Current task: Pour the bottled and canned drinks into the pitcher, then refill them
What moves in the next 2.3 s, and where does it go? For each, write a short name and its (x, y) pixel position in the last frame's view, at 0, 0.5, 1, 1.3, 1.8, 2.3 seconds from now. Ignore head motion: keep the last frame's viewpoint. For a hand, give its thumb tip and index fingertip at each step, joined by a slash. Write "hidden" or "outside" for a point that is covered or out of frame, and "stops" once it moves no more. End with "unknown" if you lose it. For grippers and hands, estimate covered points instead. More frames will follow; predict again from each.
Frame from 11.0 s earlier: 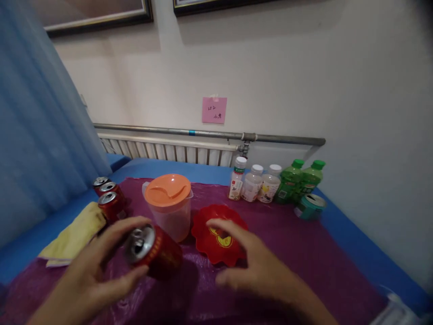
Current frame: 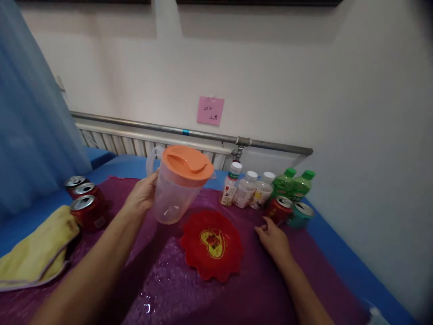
clear pitcher with orange lid: (180, 184) (153, 217) stops
red drink can: (89, 213) (89, 213) (89, 213) (88, 214) (136, 265) (227, 321)
left hand: (164, 170)/(168, 174) (144, 198)/(151, 202) (89, 207)/(69, 199) (98, 207)/(83, 207) (105, 299)/(124, 237) (162, 301)/(178, 237)
right hand: (257, 225)/(259, 217) (258, 227)/(255, 224) (256, 227)/(255, 224) (256, 227)/(255, 223) (225, 250)/(215, 236) outside/(211, 306)

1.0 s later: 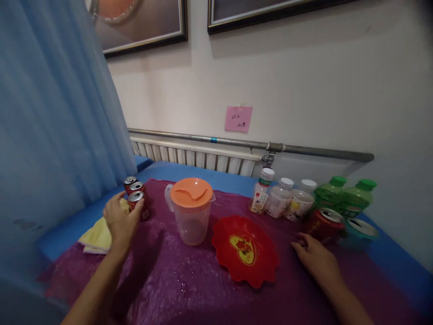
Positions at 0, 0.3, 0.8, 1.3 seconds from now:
red drink can: (139, 205) (138, 206) (177, 251) (263, 320)
left hand: (144, 199)/(131, 191) (148, 200)/(138, 199) (166, 262)/(172, 223) (209, 270)/(217, 228)
right hand: (294, 240)/(293, 238) (295, 240)/(293, 237) (260, 250)/(248, 237) outside/(248, 293)

